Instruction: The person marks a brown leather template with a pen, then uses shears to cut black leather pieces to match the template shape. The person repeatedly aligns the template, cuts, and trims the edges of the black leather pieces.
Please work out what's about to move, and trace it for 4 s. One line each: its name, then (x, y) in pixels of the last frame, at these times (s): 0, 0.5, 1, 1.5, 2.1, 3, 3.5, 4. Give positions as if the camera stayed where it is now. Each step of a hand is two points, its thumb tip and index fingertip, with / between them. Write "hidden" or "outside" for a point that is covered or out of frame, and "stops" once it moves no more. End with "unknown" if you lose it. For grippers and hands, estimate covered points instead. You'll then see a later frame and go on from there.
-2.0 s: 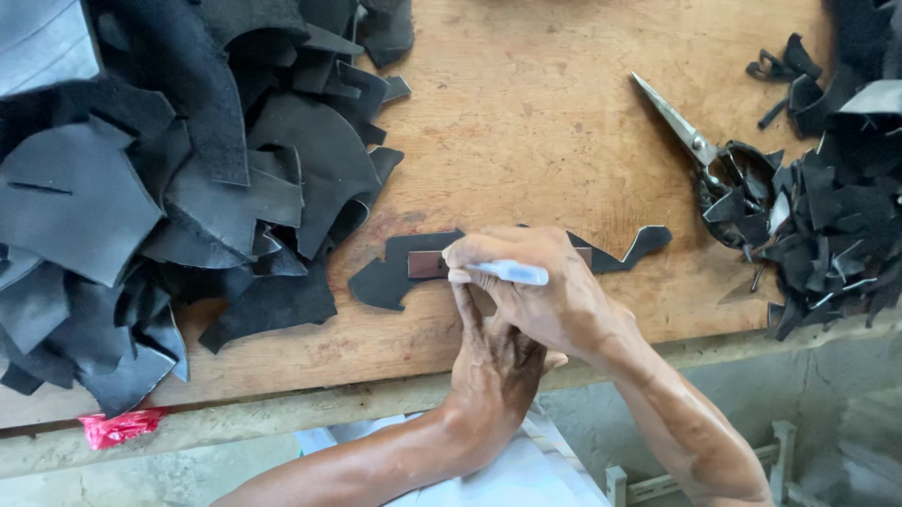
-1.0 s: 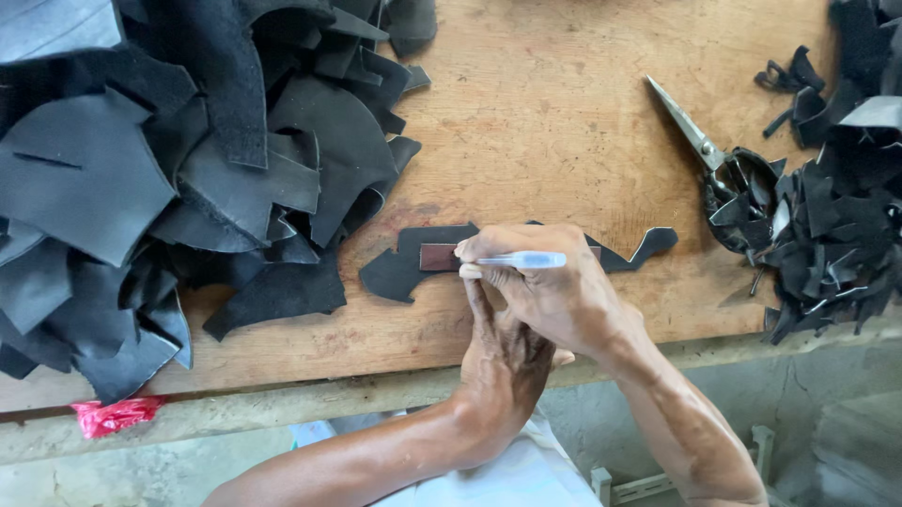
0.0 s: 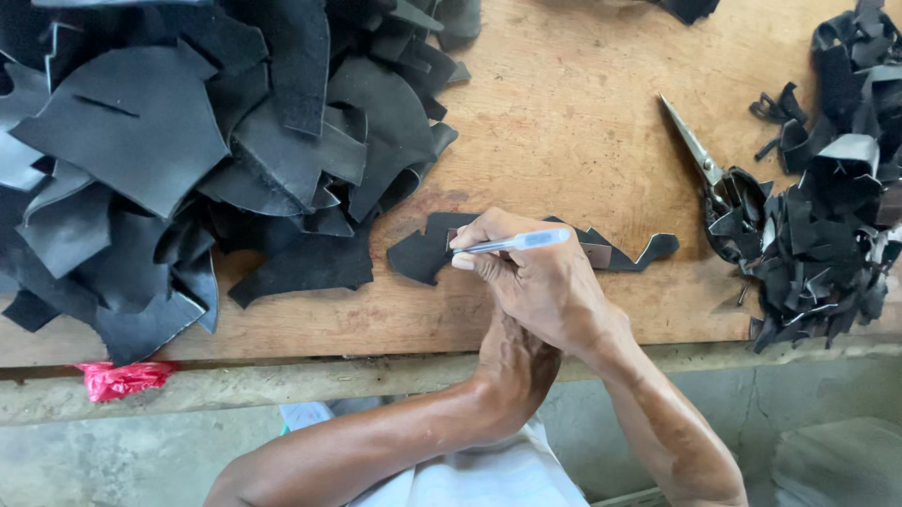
clear blue ballpoint pen: (512, 244) (509, 239) (518, 223) (506, 234) (523, 213) (602, 223) (611, 215) (532, 218)
brown leather template strip: (596, 255) (598, 256) (600, 256) (599, 257) (466, 246) (515, 249) (516, 248) (498, 252)
black leather piece with a hooked tail: (615, 258) (616, 257) (617, 257) (617, 257) (616, 256) (676, 238) (530, 229) (659, 247)
left hand: (537, 353)/(553, 313) (535, 356)/(556, 312) (534, 365)/(554, 314) (542, 355)/(559, 307) (551, 352)/(564, 294) (571, 345)/(578, 273) (571, 344)/(586, 270) (532, 369)/(573, 309)
right hand: (462, 260)/(472, 241) (459, 251)/(465, 237) (459, 243)/(466, 228) (461, 240)/(462, 230) (468, 230)/(467, 213) (558, 235)/(554, 221) (573, 231)/(566, 218) (500, 231)/(494, 218)

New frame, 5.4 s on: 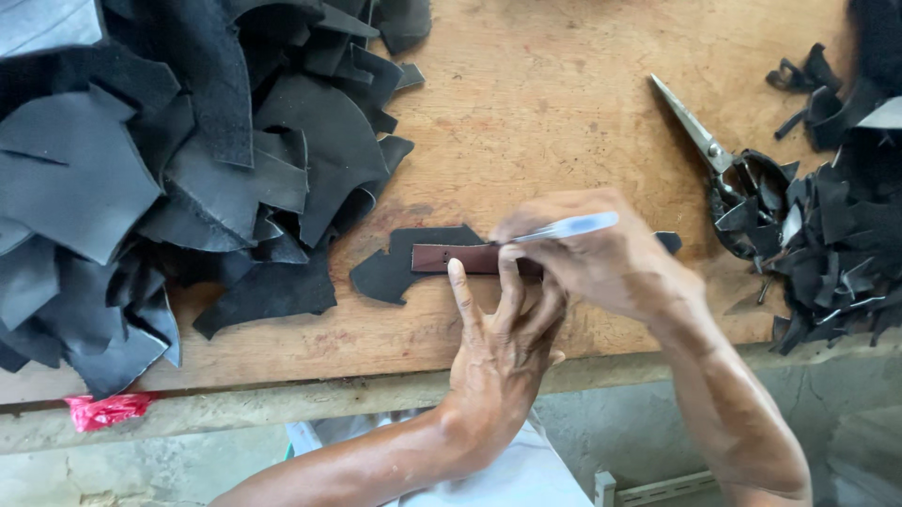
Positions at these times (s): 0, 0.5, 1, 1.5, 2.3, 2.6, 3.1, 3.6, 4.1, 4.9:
clear blue ballpoint pen: (555, 230) (587, 224) (591, 226) (599, 231) (623, 237) (622, 237) (680, 245) (673, 252) (698, 263) (702, 273)
brown leather template strip: (490, 259) (494, 258) (494, 258) (493, 258) (499, 258) (500, 257) (508, 257) (507, 256) (529, 256) (615, 262)
black leather piece with a hooked tail: (667, 242) (676, 240) (680, 239) (681, 240) hidden hidden (588, 240) (587, 242) (598, 244) (626, 251)
left hand: (555, 357)/(563, 286) (542, 357)/(574, 287) (534, 356)/(573, 289) (523, 359)/(571, 297) (533, 353)/(569, 306) (524, 352)/(583, 290) (554, 342)/(587, 267) (550, 342)/(588, 260) (539, 326)/(571, 262) (589, 312)/(626, 263)
right hand: (511, 249)/(501, 234) (548, 245)/(537, 229) (551, 242)/(539, 226) (556, 251)/(549, 230) (585, 254)/(582, 236) (582, 254)/(577, 236) (620, 258)/(622, 238) (619, 258)/(615, 242) (639, 265)/(643, 251) (637, 281)/(643, 268)

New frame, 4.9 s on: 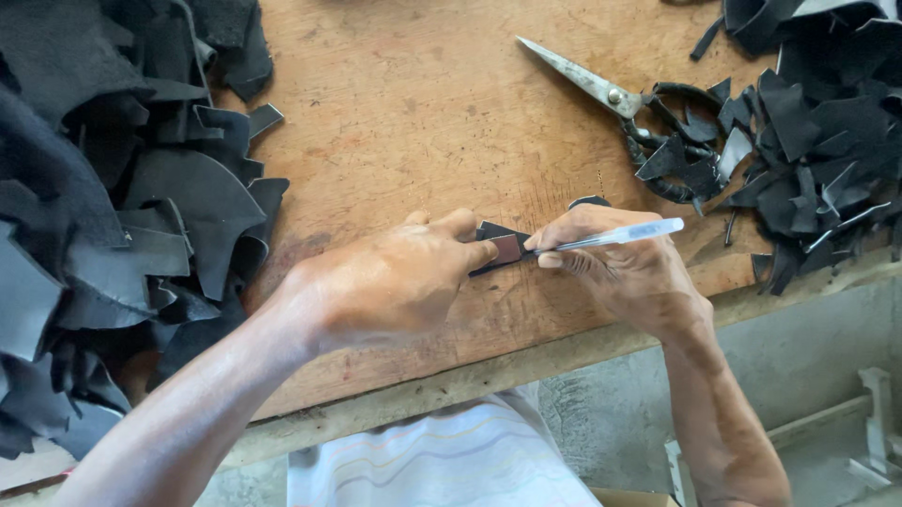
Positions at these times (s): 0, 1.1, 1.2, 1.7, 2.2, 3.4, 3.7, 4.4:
clear blue ballpoint pen: (605, 238) (589, 290) (587, 292) (603, 286) (562, 297) (412, 324) (406, 323) (521, 306)
brown leather template strip: (502, 249) (500, 250) (500, 250) (499, 250) (493, 249) (377, 274) (379, 273) (385, 280)
black leather piece with a hooked tail: (510, 235) (519, 242) (519, 242) (521, 245) (513, 241) (505, 258) stops
left hand: (478, 308)/(521, 246) (445, 285)/(502, 251) (437, 280)/(499, 253) (446, 270)/(510, 245) (415, 274)/(485, 252) (468, 259)/(454, 273) (466, 257)/(462, 267) (464, 274)/(449, 299)
right hand: (541, 262)/(543, 246) (519, 288)/(517, 275) (517, 283)/(516, 273) (526, 283)/(525, 273) (497, 296)/(498, 279) (364, 320)/(353, 311) (359, 318)/(354, 307) (467, 297)/(461, 280)

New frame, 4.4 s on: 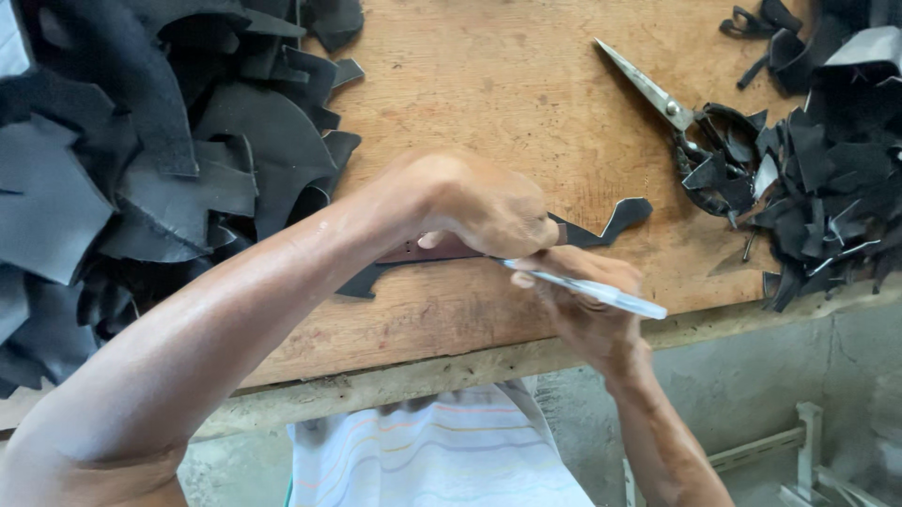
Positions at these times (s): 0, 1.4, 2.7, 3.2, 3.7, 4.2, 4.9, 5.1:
clear blue ballpoint pen: (581, 287) (561, 224) (629, 257) (633, 245) (616, 251) (632, 235) (616, 244) (634, 226)
brown leather template strip: (454, 246) (530, 244) (497, 268) stops
black leather piece with a hooked tail: (575, 234) (576, 228) (556, 226) (541, 234) (544, 220) (537, 232) (543, 222) (541, 234)
left hand: (539, 248)/(511, 273) (492, 239)/(514, 239) (510, 252)/(535, 224) (504, 252)/(529, 225) stops
right hand: (526, 275)/(522, 257) (559, 258)/(570, 219) (553, 257)/(561, 244) (559, 234)/(565, 223) (544, 249)/(551, 239) (552, 238)/(561, 225) (540, 255)/(550, 241) (551, 228)/(560, 215)

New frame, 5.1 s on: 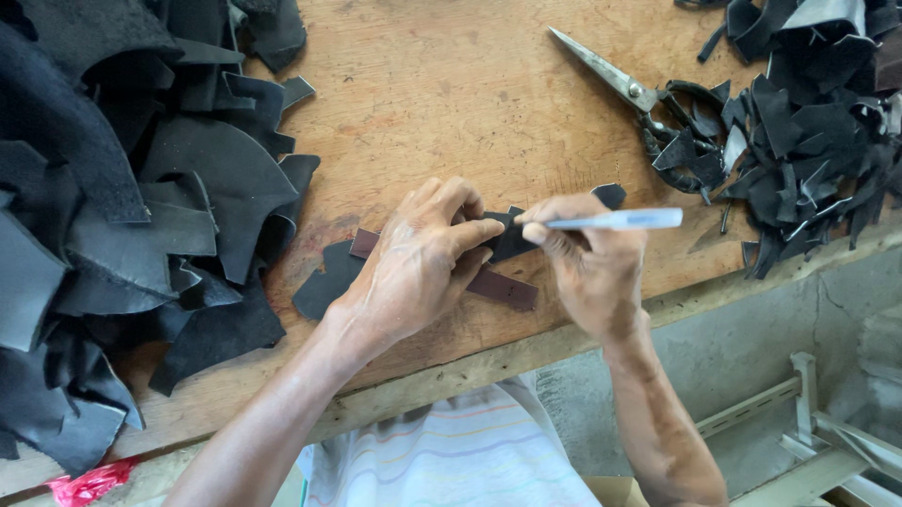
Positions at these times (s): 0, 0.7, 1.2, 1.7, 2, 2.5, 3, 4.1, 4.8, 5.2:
clear blue ballpoint pen: (605, 221) (455, 65) stops
large black-handled shears: (643, 97) (643, 97) (661, 101) (661, 105) (646, 101) outside (664, 286) (579, 331) (589, 348) (576, 338)
brown leather template strip: (471, 280) (434, 289) (385, 266) stops
black leather piece with a hooked tail: (514, 237) (549, 232) (553, 233) (570, 220) (544, 207) (535, 200) (531, 197) (556, 208) (556, 223) (555, 260)
long jagged black leather piece: (333, 273) (436, 198) (372, 232) stops
left hand: (478, 259)/(500, 229) (442, 259)/(442, 209) (524, 260)/(531, 207) (540, 244)/(554, 200) (528, 229)/(531, 190) (506, 200)/(524, 187) (508, 207)/(521, 181) (553, 233)/(547, 203) (543, 231)/(553, 220) (542, 266)/(546, 268)
right hand: (524, 229)/(531, 216) (628, 94)/(628, 89) (676, 170)/(698, 130) (708, 167)/(723, 120) (670, 149)/(679, 110) (887, 33)/(887, 49) (614, 349)/(610, 340) (551, 370)/(565, 378) (563, 406)/(568, 394) (550, 392)/(569, 384)

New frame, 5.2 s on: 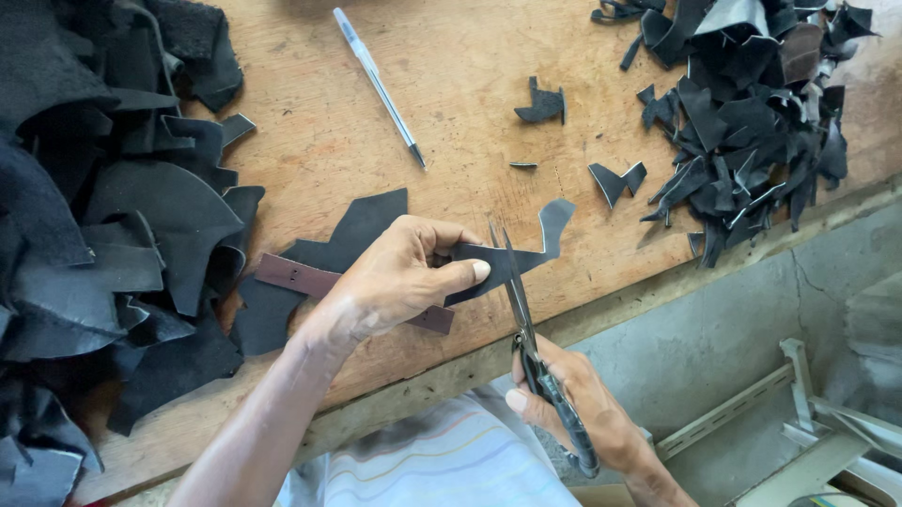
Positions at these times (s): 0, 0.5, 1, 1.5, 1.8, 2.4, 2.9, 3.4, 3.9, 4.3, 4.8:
large black-handled shears: (527, 339) (548, 340) (525, 346) (518, 345) stops
black leather piece with a hooked tail: (493, 265) (480, 245) (477, 241) (476, 246) (475, 245) (474, 243) stops
left hand: (484, 272)/(490, 274) (485, 261)/(487, 245) (474, 253)/(461, 220) (472, 251)/(458, 212) (471, 248)/(455, 210) (472, 246)/(458, 210) (472, 247)/(457, 210) (472, 244)/(457, 207) (471, 239)/(456, 203) stops
right hand: (507, 395)/(528, 386) (519, 382)/(533, 381) (503, 395)/(519, 387) (497, 403)/(510, 396) (492, 400)/(507, 398) (489, 391)/(507, 392) (491, 392)/(511, 397) stops

